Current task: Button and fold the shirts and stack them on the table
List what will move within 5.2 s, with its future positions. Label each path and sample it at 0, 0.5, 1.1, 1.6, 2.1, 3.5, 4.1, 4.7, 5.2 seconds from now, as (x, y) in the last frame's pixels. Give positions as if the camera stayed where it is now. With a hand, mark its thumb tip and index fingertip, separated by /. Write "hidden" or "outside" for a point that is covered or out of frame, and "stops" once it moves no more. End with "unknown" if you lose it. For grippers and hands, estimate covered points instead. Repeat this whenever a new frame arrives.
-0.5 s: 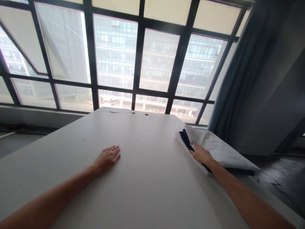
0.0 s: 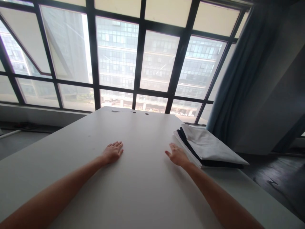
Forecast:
white button-up shirt: (211, 146) (211, 146) (211, 146) (211, 146) (214, 147) (137, 159) (135, 141) (136, 198) (137, 202)
left hand: (123, 150)/(124, 145) (137, 151)/(136, 145) (138, 151)/(136, 146) (137, 152)/(135, 146) (137, 152)/(136, 148) (122, 150)/(116, 148) (117, 131)/(120, 129) (139, 182)/(141, 167) (127, 164)/(122, 164)
right hand: (167, 151)/(170, 144) (139, 151)/(142, 145) (139, 151)/(142, 145) (139, 152)/(141, 147) (192, 150)/(190, 142) (156, 155)/(158, 153) unknown

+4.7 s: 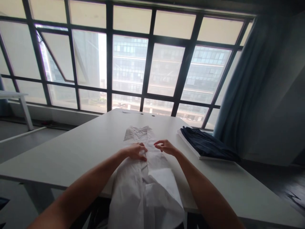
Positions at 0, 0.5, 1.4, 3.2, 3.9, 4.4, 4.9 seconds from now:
left hand: (146, 161)/(148, 152) (137, 147)/(133, 147) (132, 153)/(134, 149) (99, 111)/(101, 111) (143, 149)/(145, 150) (143, 151)/(147, 152) (145, 145)/(145, 146)
right hand: (154, 147)/(154, 147) (147, 160)/(147, 157) (144, 159)/(144, 155) unknown

